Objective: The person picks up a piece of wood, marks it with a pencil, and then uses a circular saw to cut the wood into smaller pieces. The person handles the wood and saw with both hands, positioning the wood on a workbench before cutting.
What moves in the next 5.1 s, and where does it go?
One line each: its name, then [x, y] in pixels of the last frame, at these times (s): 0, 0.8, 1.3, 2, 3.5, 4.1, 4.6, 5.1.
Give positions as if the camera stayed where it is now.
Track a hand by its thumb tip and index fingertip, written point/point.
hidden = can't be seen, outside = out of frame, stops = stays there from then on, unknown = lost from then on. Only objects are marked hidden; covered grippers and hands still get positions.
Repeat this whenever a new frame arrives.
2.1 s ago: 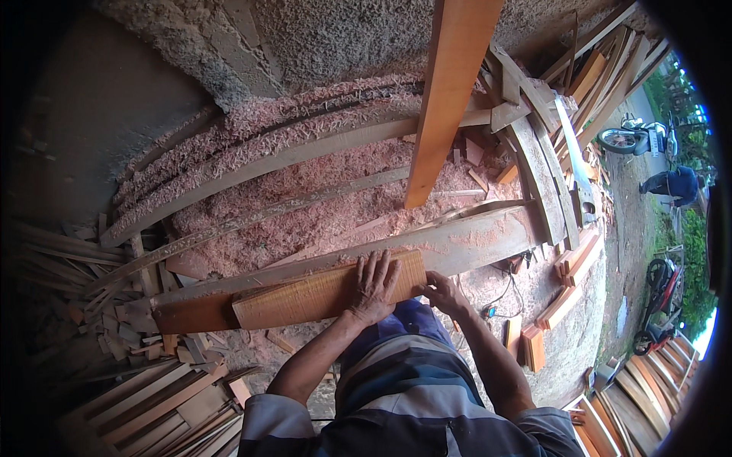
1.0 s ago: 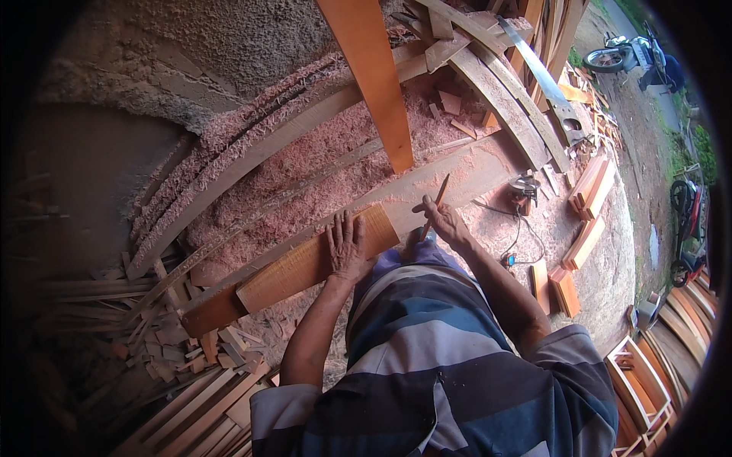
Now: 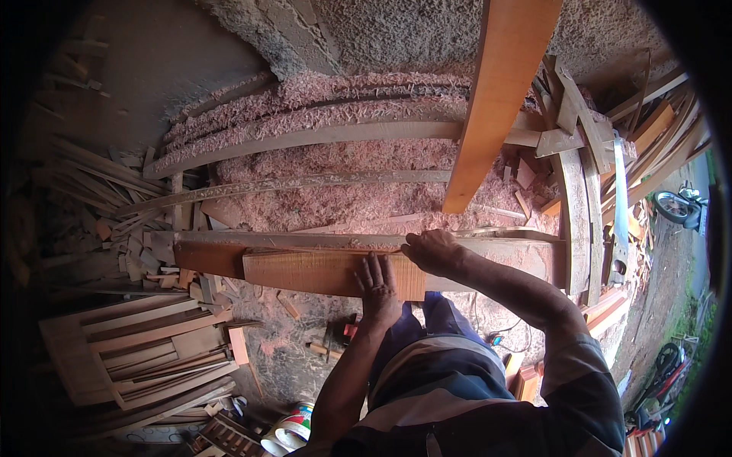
short wide wooden plank: [332, 274] [333, 272] [328, 276] [343, 292] [584, 204] [585, 195] stops
orange pencil: [391, 251] [388, 253] [424, 258] [446, 297] hidden [483, 272] [326, 300] hidden
left hand: [401, 294]/[384, 255] [403, 295]/[384, 255] [409, 304]/[382, 260] [303, 299]/[315, 282] [501, 279]/[500, 272] [339, 294]/[355, 287] [355, 373]/[365, 370] [303, 326]/[306, 328]
right hand: [414, 252]/[411, 248] [415, 258]/[420, 256] [416, 271]/[426, 274] [428, 317]/[428, 295] [603, 286]/[591, 294] [477, 287]/[478, 287] [335, 299]/[332, 298] [223, 258]/[220, 249]

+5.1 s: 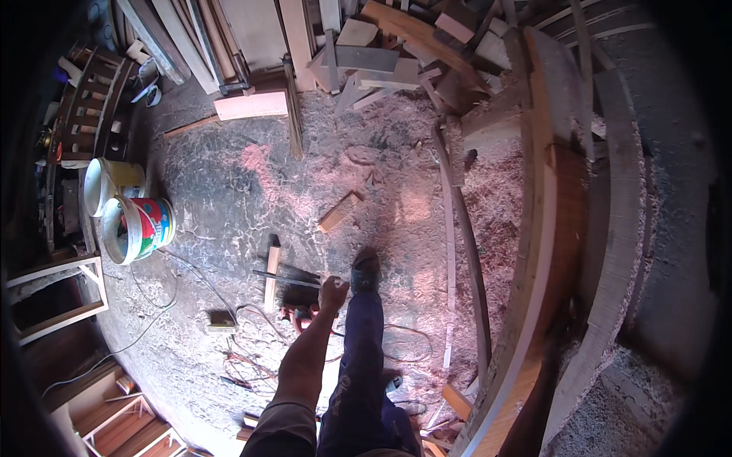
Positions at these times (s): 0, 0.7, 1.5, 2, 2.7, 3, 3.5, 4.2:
long orange-brown wooden plank: [549, 297] [551, 302] [553, 308] [577, 326] [550, 292] [536, 270] [506, 362] [518, 422]
small narrow wood offcut: [339, 211] [354, 223] [458, 182] [558, 182] [583, 187] [585, 176] [585, 176] hidden
left hand: [346, 283]/[337, 278] [355, 213]/[346, 203] [419, 206]/[406, 194] [537, 186]/[529, 180] [559, 165]/[543, 173] [541, 150]/[524, 153] [596, 220]/[587, 183] outside
right hand: [566, 314]/[573, 301] [550, 319]/[572, 298] [532, 332]/[588, 296] [545, 369]/[600, 332] [537, 335]/[593, 294] [539, 315]/[588, 269] [555, 400]/[572, 389] outside

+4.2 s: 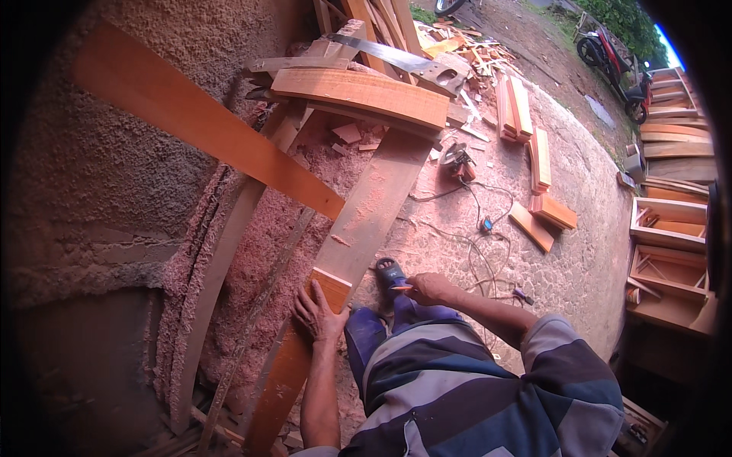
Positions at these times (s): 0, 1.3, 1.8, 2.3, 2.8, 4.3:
orange pencil: [401, 288] [498, 241] [435, 213] [453, 204] [480, 191] [357, 282]
long orange-brown wooden plank: [293, 354] [295, 355] [295, 355] [295, 355] [295, 355] [294, 375]
small wood block: hidden [405, 179] [405, 179] [410, 177] [465, 168] hidden
left hand: [347, 308]/[314, 282] [357, 290]/[328, 267] [400, 195]/[379, 169] [400, 186]/[378, 158] [410, 195]/[388, 175] [354, 325]/[316, 315]
right hand: [407, 295]/[410, 289] [506, 247]/[506, 251] [441, 218]/[438, 217] [402, 193]/[401, 191] [469, 188]/[460, 193] [365, 296]/[349, 282]

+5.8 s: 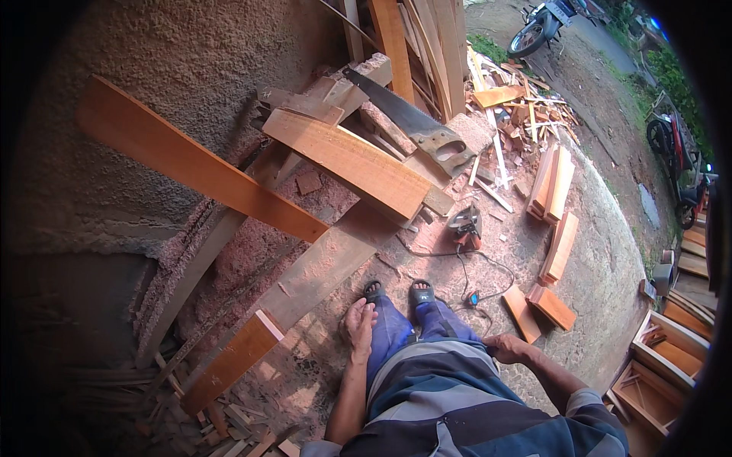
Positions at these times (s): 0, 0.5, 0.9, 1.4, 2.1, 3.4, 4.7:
wooden saw guide with metal bar: hidden hidden hidden [372, 418] [372, 418] [366, 425] [455, 367]
left hand: [368, 306]/[366, 299] [401, 176]/[390, 155] [418, 183]/[402, 153] [436, 181]/[427, 155] [479, 321]/[479, 312] [410, 370]/[431, 349] [451, 375]/[447, 370]
right hand: [487, 354]/[475, 347] [474, 361]/[474, 359] [412, 406]/[409, 404] [427, 415]/[425, 411] [373, 401]/[371, 396] [370, 424]/[363, 421] [414, 423]/[414, 422]

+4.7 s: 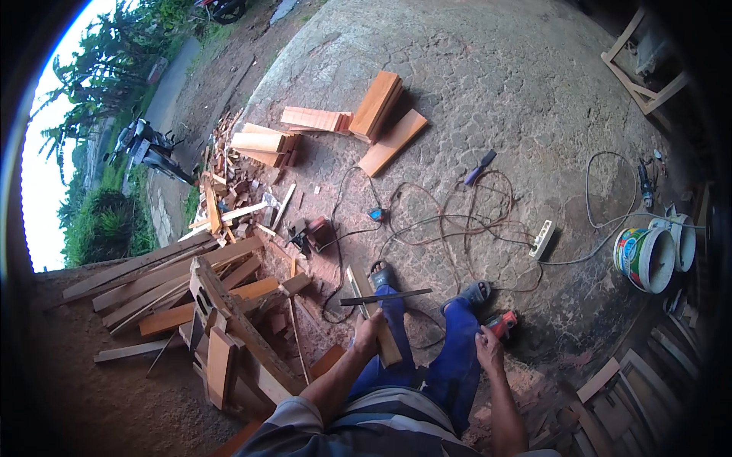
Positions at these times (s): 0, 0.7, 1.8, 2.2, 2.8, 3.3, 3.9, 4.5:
wooden saw guide with metal bar: [371, 306] [303, 336] [316, 342] [282, 312] [180, 208] [140, 181] [284, 429] outside
red and black circular saw: [310, 235] [310, 235] [303, 232] [297, 226] [231, 178] outside hidden outside
left hand: [381, 311]/[378, 313] [318, 338]/[313, 342] [333, 340]/[332, 347] [302, 307]/[302, 308] [181, 232]/[179, 213] [127, 208]/[143, 184] [246, 450]/[346, 423] outside
right hand: [475, 336]/[482, 327] [335, 281]/[338, 274] [310, 251]/[309, 249] [283, 226]/[285, 214] [219, 252]/[224, 238] outside unknown

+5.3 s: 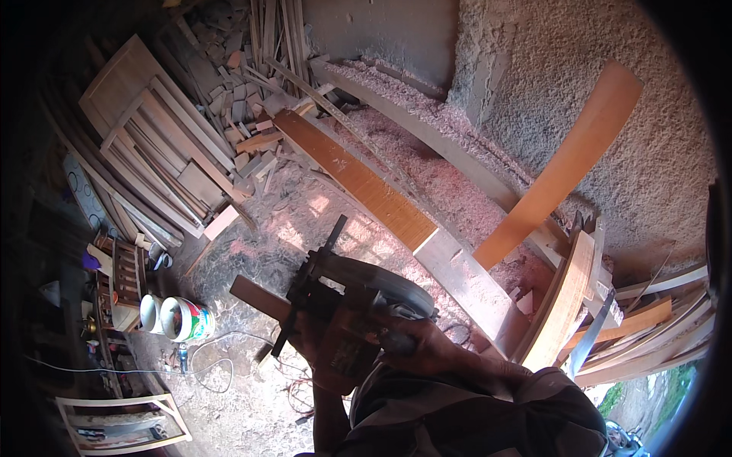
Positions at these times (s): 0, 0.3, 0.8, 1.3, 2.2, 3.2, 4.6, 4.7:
wooden saw guide with metal bar: [274, 307] [336, 269] [385, 241] [386, 240] [382, 241] stops
red and black circular saw: [360, 318] [403, 280] [426, 245] [431, 251] stops
left hand: [303, 314]/[301, 306] [365, 298]/[358, 287] [398, 267]/[383, 255] [405, 259]/[396, 249] [405, 250]/[401, 245] [404, 252]/[401, 249] [412, 247]/[408, 241] [412, 248]/[408, 242]
right hand: [384, 358]/[372, 318] [422, 315]/[418, 277] [438, 270]/[438, 245] [441, 271]/[443, 250] [445, 270]/[446, 250] [450, 275]/[445, 253] stops

